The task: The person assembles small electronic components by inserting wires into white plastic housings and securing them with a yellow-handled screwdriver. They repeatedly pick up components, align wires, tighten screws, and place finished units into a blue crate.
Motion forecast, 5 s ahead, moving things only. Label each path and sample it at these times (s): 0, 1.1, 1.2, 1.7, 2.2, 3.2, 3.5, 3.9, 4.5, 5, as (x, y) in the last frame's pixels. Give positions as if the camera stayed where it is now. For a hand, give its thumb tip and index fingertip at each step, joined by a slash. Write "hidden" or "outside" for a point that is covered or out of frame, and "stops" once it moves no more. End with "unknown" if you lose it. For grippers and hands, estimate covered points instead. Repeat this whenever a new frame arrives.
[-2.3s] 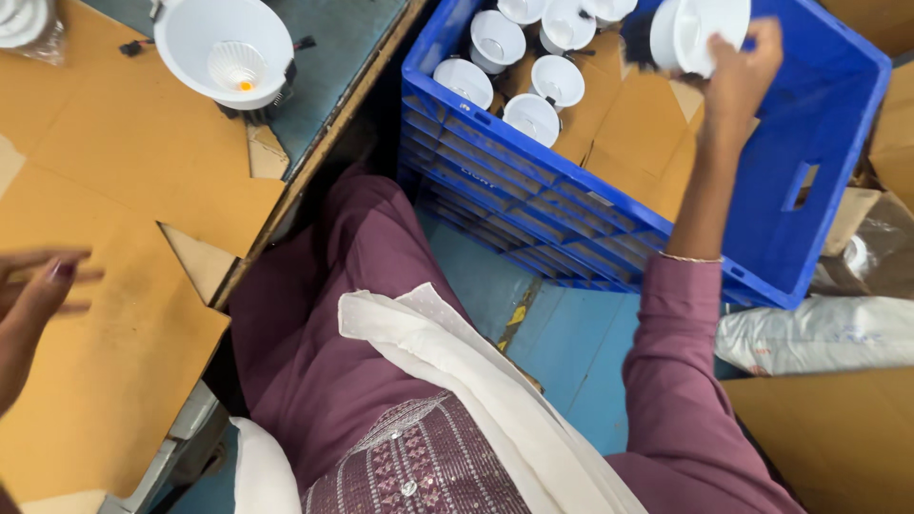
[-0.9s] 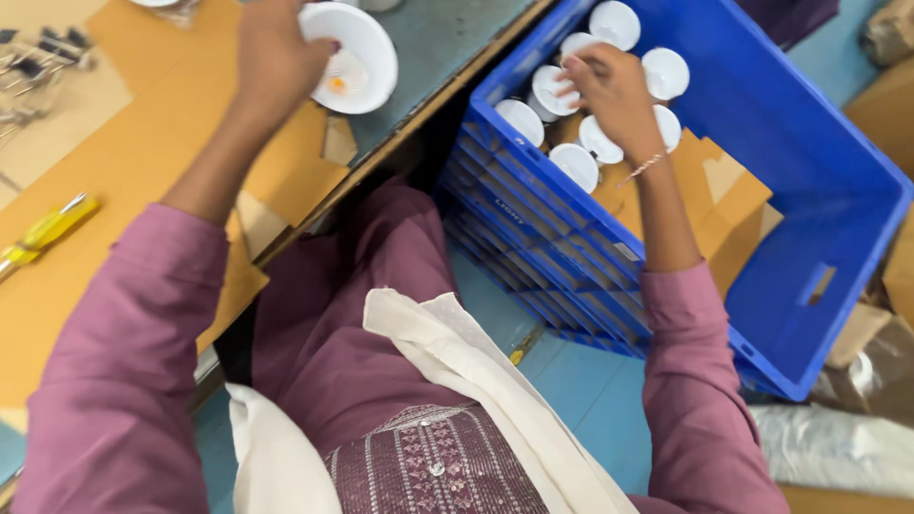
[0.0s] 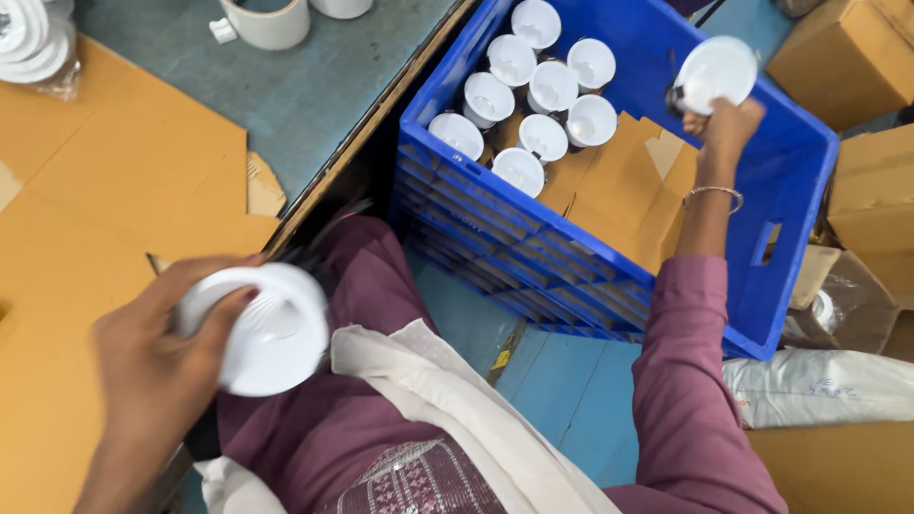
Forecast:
white downlight with spring clips: (260, 328) (361, 270) (426, 238) (624, 171) (584, 148) (591, 156) stops
white downlight with spring clips: (715, 76) (634, 73) stops
yellow-handled screwdriver: outside outside outside outside outside outside outside outside outside (7, 272)
left hand: (249, 291)/(246, 263) (339, 247)/(337, 220) (395, 213)/(398, 183) (470, 238)/(465, 183) (226, 383)/(231, 356) (229, 390)/(215, 356) (235, 336)/(217, 317) (140, 399)/(115, 397) outside outside
right hand: (715, 96)/(708, 88) (567, 128)/(557, 121) (528, 208)/(502, 172) (636, 172)/(634, 169) (588, 148)/(591, 150) (309, 355)/(279, 353) (337, 342)/(314, 329) (354, 333)/(337, 322) (33, 404)/outside (132, 231)/(123, 207)

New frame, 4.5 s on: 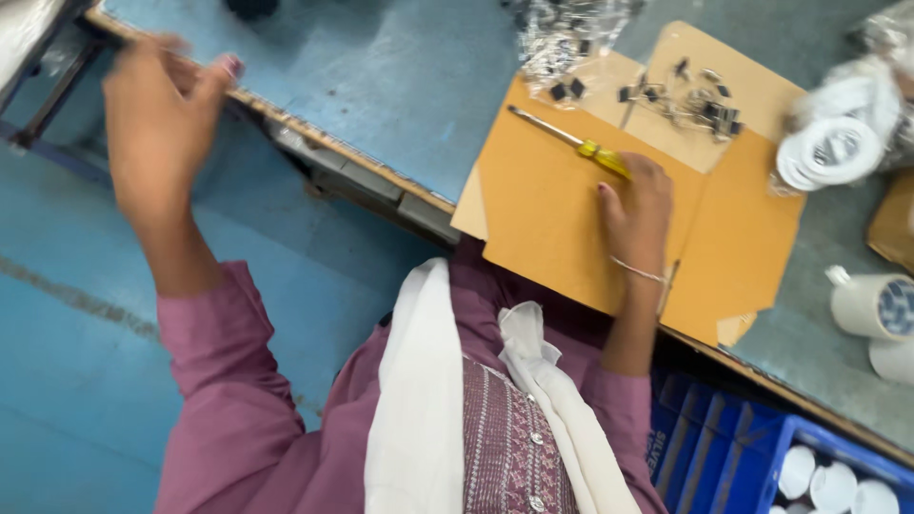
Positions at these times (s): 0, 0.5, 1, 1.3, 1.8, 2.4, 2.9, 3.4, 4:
white downlight with black heatsink: hidden outside (422, 51) (608, 155) (629, 204) (653, 194) stops
yellow-handled screwdriver: (583, 146) (723, 175) (863, 276) stops
metal spring clip with black tip: hidden hidden hidden hidden (804, 140) (798, 165) (731, 263) (667, 313) (654, 311)
left hand: (233, 86)/(187, 68) (273, 18)/outside (428, 105)/(383, 28) (576, 183)/(608, 112) (626, 214)/(693, 175) (676, 160)/(697, 132) (713, 243)/(744, 214) (670, 293)/(667, 278) (664, 295)/(645, 304)
right hand: (600, 185)/(623, 150) (711, 219)/(726, 212) (788, 197)/(817, 186) (689, 122)/(711, 84) (798, 140)/(796, 122) (814, 153)/(824, 124) (736, 244)/(709, 235) (680, 305)/(636, 294) (670, 314)/(646, 312)

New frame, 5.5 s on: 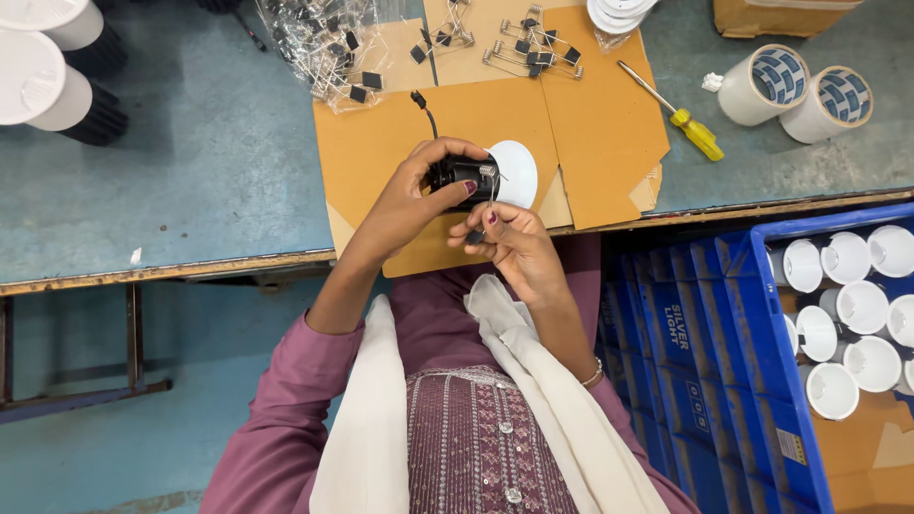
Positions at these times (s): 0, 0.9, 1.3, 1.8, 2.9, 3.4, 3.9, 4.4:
white downlight with black heatsink: (488, 178) (487, 183) (486, 184) (486, 191) (487, 166) (465, 150) (468, 160) (471, 172)
yellow-handled screwdriver: (676, 114) (676, 114) (676, 114) (676, 114) (676, 114) (653, 98) (675, 104) (452, 126)
metal spring clip with black tip: (483, 211) (492, 209) (498, 202) (498, 204) (490, 179) (476, 165) (482, 173) (479, 188)
left hand: (468, 189)/(477, 161) (476, 194)/(479, 177) (479, 196)/(482, 175) (478, 198)/(487, 179) (484, 173)/(528, 117) (686, 121)/(694, 95) (680, 63)/(695, 45) (381, 19)/(431, 81)
right hand: (491, 210)/(472, 224) (500, 224)/(492, 223) (501, 211)/(495, 161) (504, 205)/(491, 177) (496, 197)/(502, 154) (496, 206)/(508, 175) (486, 203)/(492, 179) (477, 198)/(489, 204)

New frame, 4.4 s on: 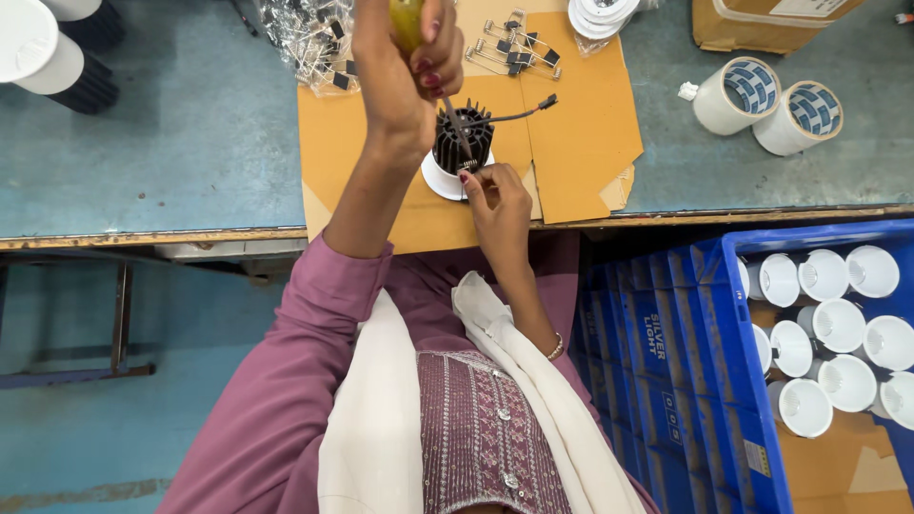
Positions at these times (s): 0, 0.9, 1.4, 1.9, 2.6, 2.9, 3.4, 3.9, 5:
white downlight with black heatsink: (460, 150) (455, 155) (456, 151) (458, 150) (458, 146) (457, 146) (453, 122) stops
yellow-handled screwdriver: (431, 71) (487, 73) (505, 78) (497, 69) (492, 63) (487, 62) (363, 97) (256, 134) (258, 125)
metal spring clip with black tip: (468, 171) (465, 171) (467, 165) (471, 166) (470, 158) (468, 157) (482, 136) stops
left hand: outside/(419, 42) outside/(481, 78) (551, 17)/(501, 84) outside/(491, 67) outside/(489, 61) outside/(487, 61) (414, 109)/(373, 103) (353, 135)/(308, 97) (487, 195)/(485, 203)
right hand: (464, 176)/(475, 183) (464, 175)/(472, 181) (478, 167)/(473, 181) (487, 165)/(480, 182) (458, 168)/(483, 174) (463, 169)/(479, 172) (497, 148)/(491, 102) (490, 58)/(494, 48) (499, 219)/(491, 223)

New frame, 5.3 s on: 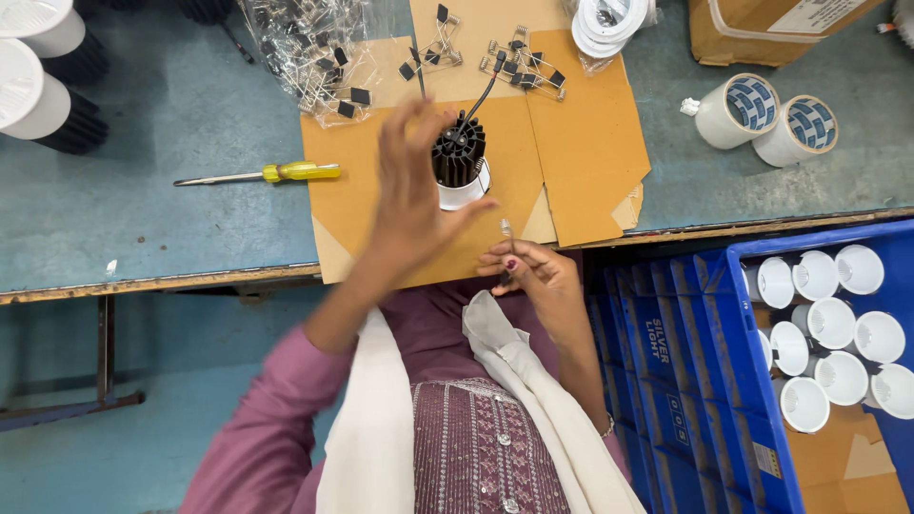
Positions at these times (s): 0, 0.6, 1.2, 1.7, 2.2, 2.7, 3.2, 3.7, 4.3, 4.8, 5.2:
white downlight with black heatsink: (458, 161) (471, 158) (470, 160) (500, 162) (493, 183) (492, 180) (497, 185) (497, 180) (499, 180) (500, 173) (498, 171)
metal spring clip with black tip: (508, 248) (519, 258) (511, 260) (533, 227) (495, 216) (491, 212) (508, 207) (511, 198) (510, 188) (533, 177) (512, 172)
left hand: (489, 201)/(441, 121) (493, 175)/(457, 111) (448, 164)/(530, 146) (485, 174)/(491, 133) (475, 206)/(486, 164) (484, 184)/(491, 165) (492, 191)/(495, 174) (477, 185)/(492, 162) (499, 166)/(500, 156) (492, 143)/(497, 150) (494, 141)/(500, 150)
right hand: (510, 258)/(494, 248) (519, 267)/(503, 254) (516, 271)/(498, 266) (538, 237)/(515, 236) (502, 218)/(482, 226) (495, 219)/(480, 226) (516, 217)/(510, 212) (518, 211)/(521, 161) (523, 191)/(518, 188) (538, 188)/(547, 192) (518, 190)/(526, 195)

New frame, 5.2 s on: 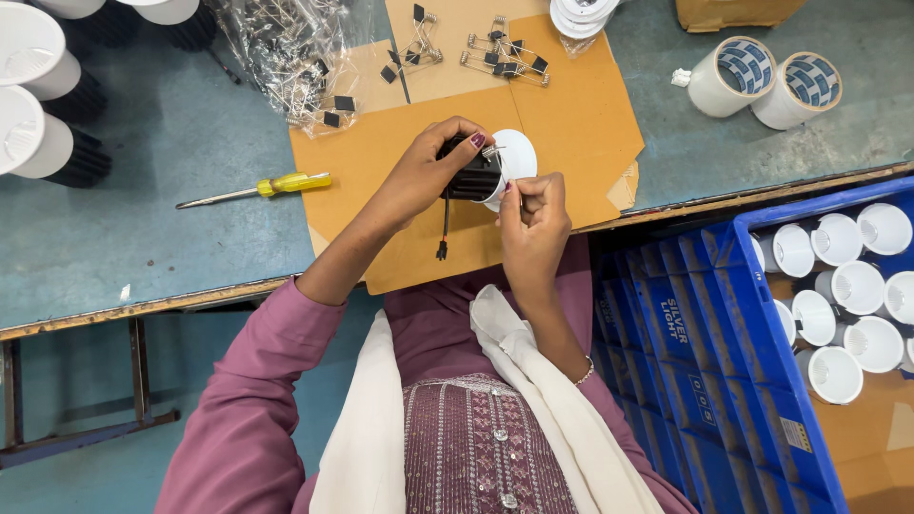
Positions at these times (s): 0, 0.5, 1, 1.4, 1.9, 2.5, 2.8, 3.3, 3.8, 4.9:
metal spring clip with black tip: (501, 168) (497, 175) (495, 178) (490, 197) (496, 198) (488, 198) (488, 195) (489, 193) (500, 185) (502, 181)
left hand: (479, 139)/(487, 147) (489, 146)/(488, 149) (489, 154)/(491, 152) (486, 164)/(488, 154) (489, 164)/(494, 159) (478, 170)/(490, 159) (479, 160)/(492, 149) (486, 165)/(491, 153) (485, 164)/(494, 156) (488, 180)/(481, 162)
right hand: (508, 186)/(517, 191) (499, 190)/(507, 197) (490, 193)/(494, 183) (489, 203)/(502, 191) (500, 196)/(510, 154) (487, 201)/(512, 168) (485, 194)/(493, 201) (484, 196)/(498, 196) (503, 190)/(518, 168) (511, 182)/(491, 149)

